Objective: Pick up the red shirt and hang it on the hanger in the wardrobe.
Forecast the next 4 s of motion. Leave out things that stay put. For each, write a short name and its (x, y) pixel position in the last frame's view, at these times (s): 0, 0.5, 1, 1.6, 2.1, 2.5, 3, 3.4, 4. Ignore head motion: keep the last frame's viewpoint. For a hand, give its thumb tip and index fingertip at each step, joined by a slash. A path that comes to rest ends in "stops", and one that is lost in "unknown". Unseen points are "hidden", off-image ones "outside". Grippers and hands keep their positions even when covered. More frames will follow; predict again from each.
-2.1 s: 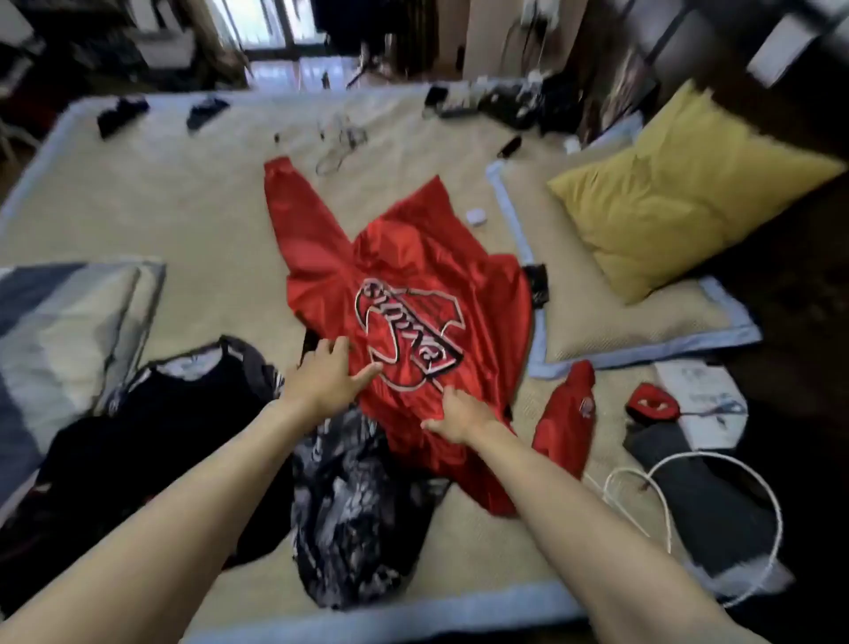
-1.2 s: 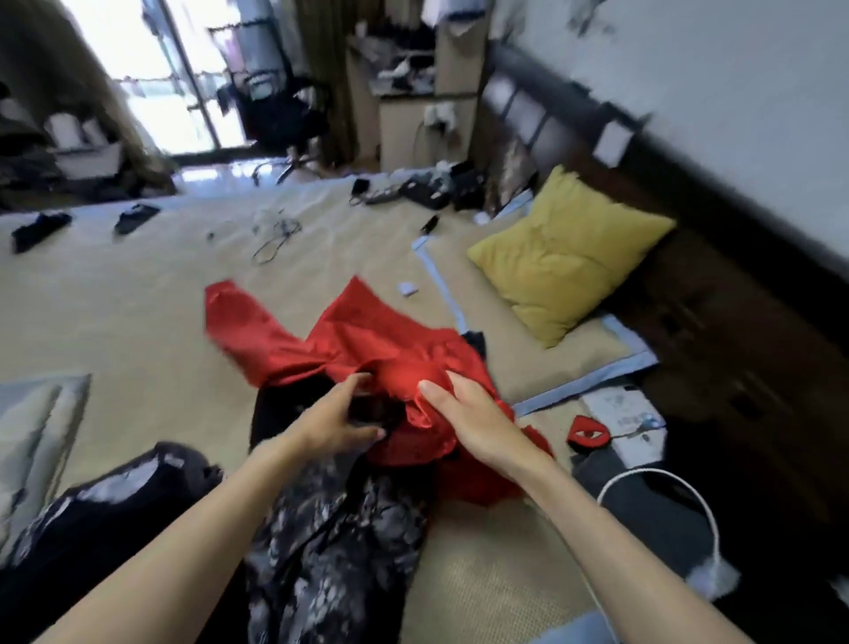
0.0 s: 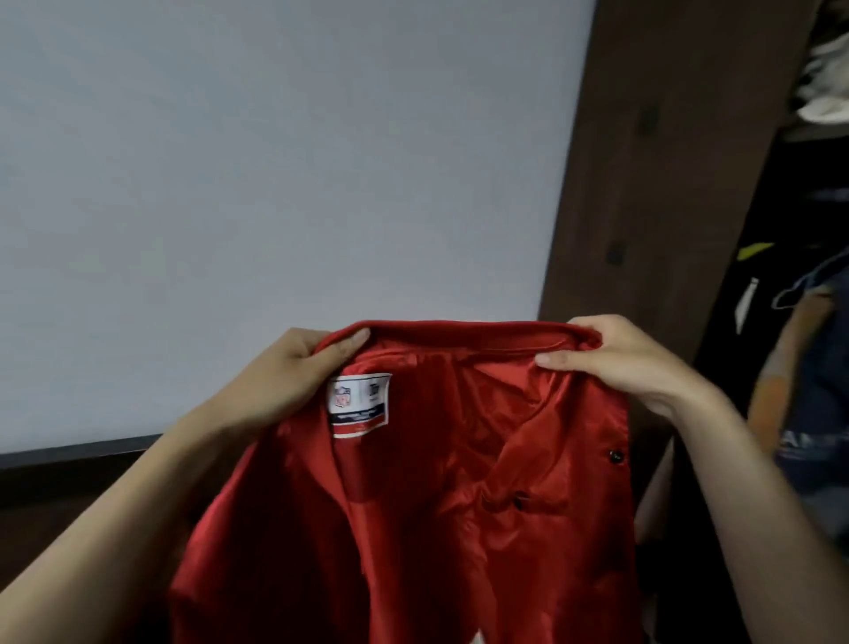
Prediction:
red satin shirt: (431, 491) (516, 406) (627, 442) (800, 455) (838, 435) (794, 387) (740, 361) (721, 378) (703, 415)
left hand: (367, 336)/(374, 375) (598, 290)/(576, 324) (673, 323)/(670, 338) (772, 318)/(752, 347) (754, 325)/(747, 342) (816, 280)/(824, 300) (817, 287)/(800, 308) (795, 296)/(793, 309) (783, 288)/(789, 292)
right hand: (539, 369)/(545, 359) (576, 375)/(555, 376) (806, 360)/(781, 376) outside outside outside outside outside outside

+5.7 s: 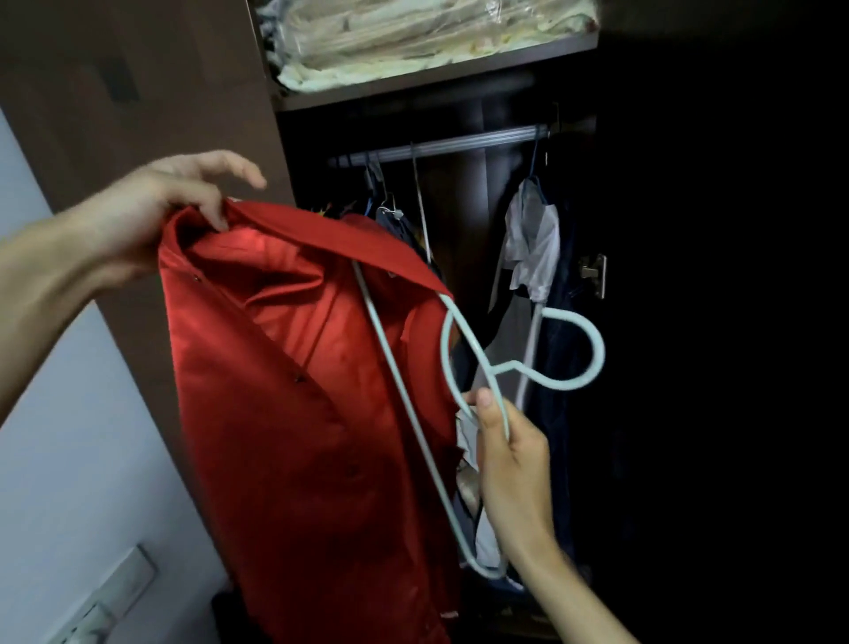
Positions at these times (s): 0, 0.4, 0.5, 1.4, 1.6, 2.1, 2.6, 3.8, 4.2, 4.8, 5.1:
red satin shirt: (318, 418) (354, 463) (351, 481) (362, 495) (353, 488) (401, 433) (423, 446) (268, 448) (291, 467) (392, 465) (415, 452)
pale green plastic hanger: (448, 392) (476, 403) (473, 414) (425, 455) (434, 433) (477, 402) (483, 359) (389, 316) (317, 354) (394, 331) (386, 259)
left hand: (221, 228)/(262, 184) (224, 235)/(249, 239) (248, 253)/(273, 258) (368, 301)/(386, 302) (368, 329)/(388, 323) (372, 386)/(410, 378) (385, 287)/(376, 256) (274, 272)/(276, 281) (195, 300)/(199, 310) (321, 330)/(305, 336) (346, 312)/(331, 340)
right hand: (484, 392)/(455, 411) (517, 394)/(504, 433) (520, 410)/(504, 456) (418, 428)/(429, 470) (430, 406)/(437, 456) (467, 386)/(445, 388) (511, 342)/(508, 377) (373, 451)/(398, 405) (453, 343)/(451, 360) (409, 276)/(391, 286) (370, 354)/(377, 315)

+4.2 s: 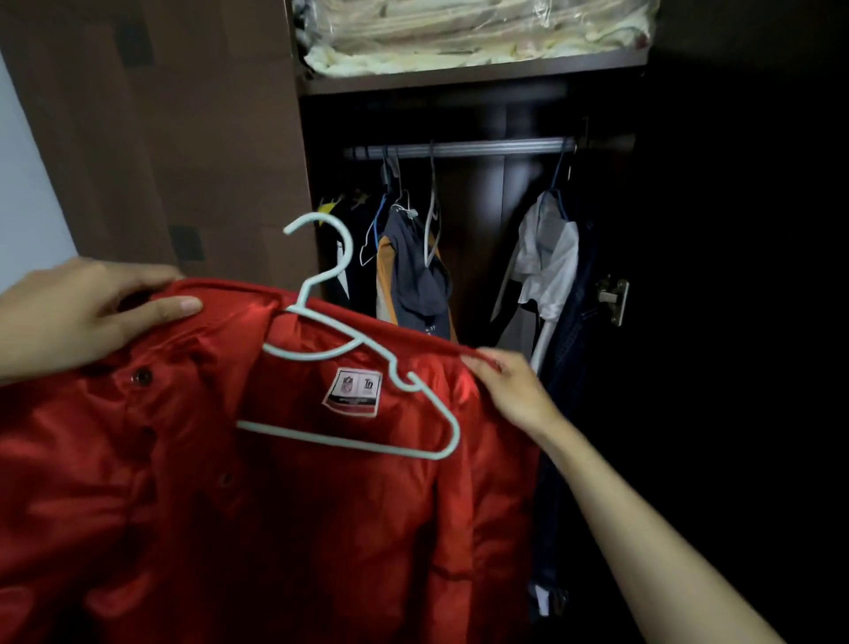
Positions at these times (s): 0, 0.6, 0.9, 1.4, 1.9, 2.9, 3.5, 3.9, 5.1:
red satin shirt: (279, 478) (388, 487) (414, 475) (360, 478) (365, 505) (376, 491) (377, 492) (347, 508) (407, 548)
pale green plastic hanger: (318, 359) (403, 342) (402, 265) (402, 298) (418, 290) (418, 295) (440, 352) (437, 391) (465, 414)
left hand: (192, 291)/(195, 300) (325, 335)/(306, 337) (352, 316)/(334, 344) (336, 301)/(320, 324) (356, 317)/(349, 337) (361, 313)/(357, 328) (360, 327)/(359, 357) (352, 334)/(341, 366) (341, 393)/(347, 391)
right hand: (458, 357)/(455, 375) (425, 285)/(405, 294) (377, 367)/(388, 324) (386, 463)/(340, 399) (284, 436)/(296, 421) (386, 380)/(381, 370) (443, 268)/(469, 275) (437, 261)/(421, 290) (446, 291)/(448, 330)

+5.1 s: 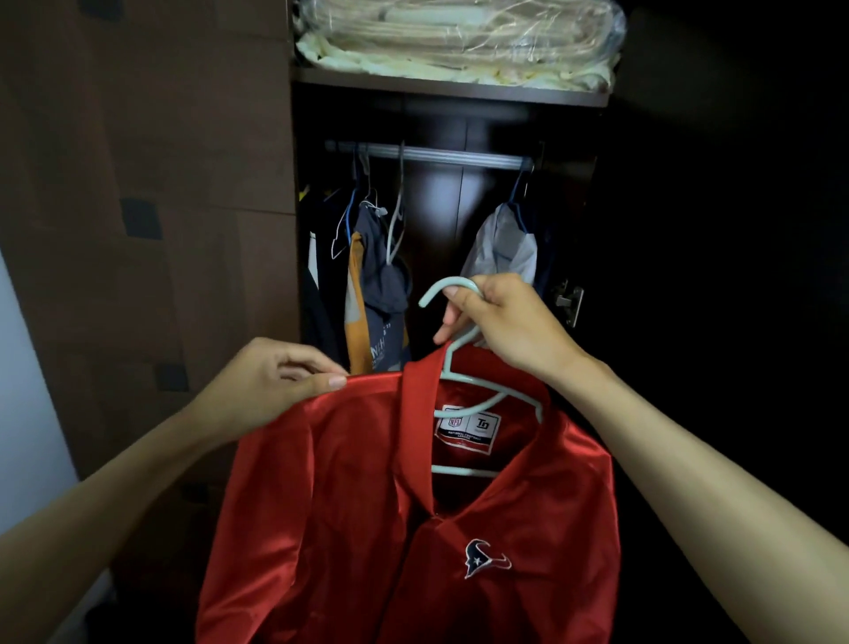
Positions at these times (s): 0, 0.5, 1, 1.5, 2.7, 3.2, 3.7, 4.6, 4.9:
red satin shirt: (411, 524) (402, 514) (435, 501) (402, 470) (494, 458) (447, 319) (409, 289) (395, 329) (395, 329)
pale green plastic hanger: (462, 401) (441, 370) (437, 344) (417, 325) (520, 323) (453, 246) (428, 157) (420, 161) hidden
left hand: (341, 381)/(347, 380) (272, 374)/(282, 367) (340, 401)/(339, 360) (377, 321)/(384, 304) (445, 293)/(441, 292) (417, 258)/(407, 256) (399, 219)/(381, 221) (484, 263)/(471, 263) (728, 340)/(714, 336)
right hand: (447, 288)/(447, 324) (470, 266)/(469, 298) (454, 232)/(455, 263) (415, 259)/(435, 267) (520, 335)/(528, 323) (430, 302)/(449, 279) (410, 196)/(415, 187) (484, 252)/(493, 254) (719, 362)/(716, 368)

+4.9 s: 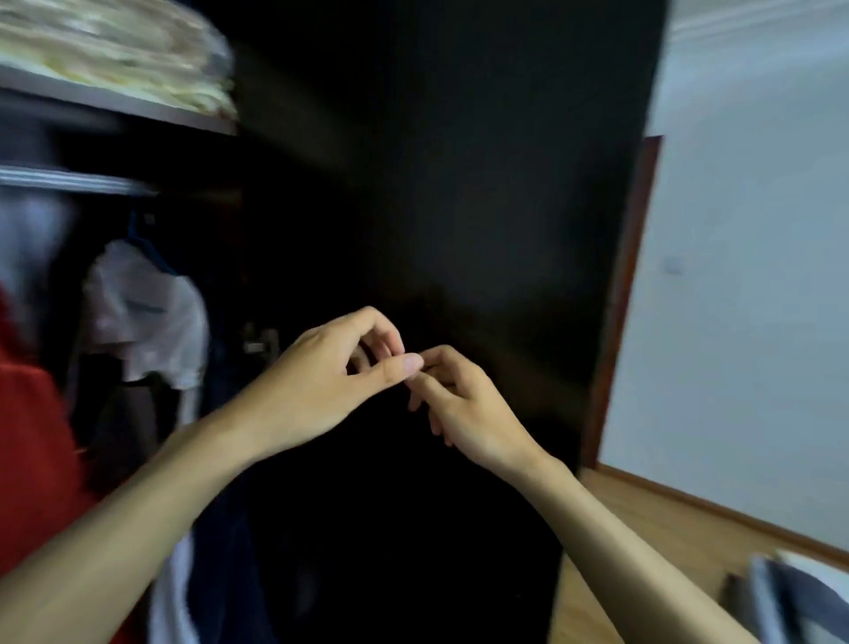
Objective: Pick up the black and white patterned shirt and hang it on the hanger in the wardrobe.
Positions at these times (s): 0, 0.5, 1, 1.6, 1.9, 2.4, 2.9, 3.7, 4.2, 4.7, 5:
left hand: (421, 358)/(405, 354) outside unknown
right hand: (408, 369)/(406, 374) outside unknown

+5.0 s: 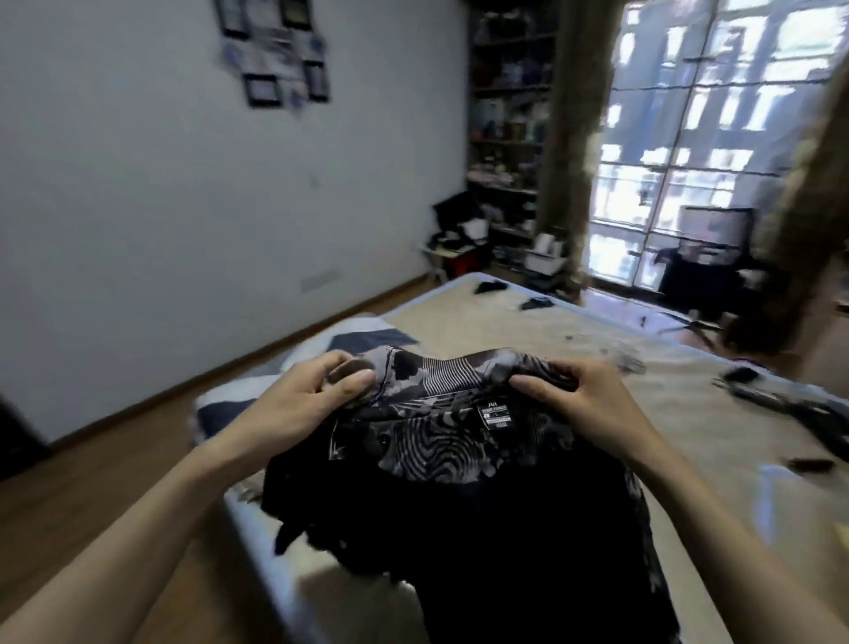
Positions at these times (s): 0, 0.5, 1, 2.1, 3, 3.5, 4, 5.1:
black and white patterned shirt: (478, 498) outside hidden hidden hidden hidden hidden hidden
right hand: (513, 381)/(516, 390) outside unknown

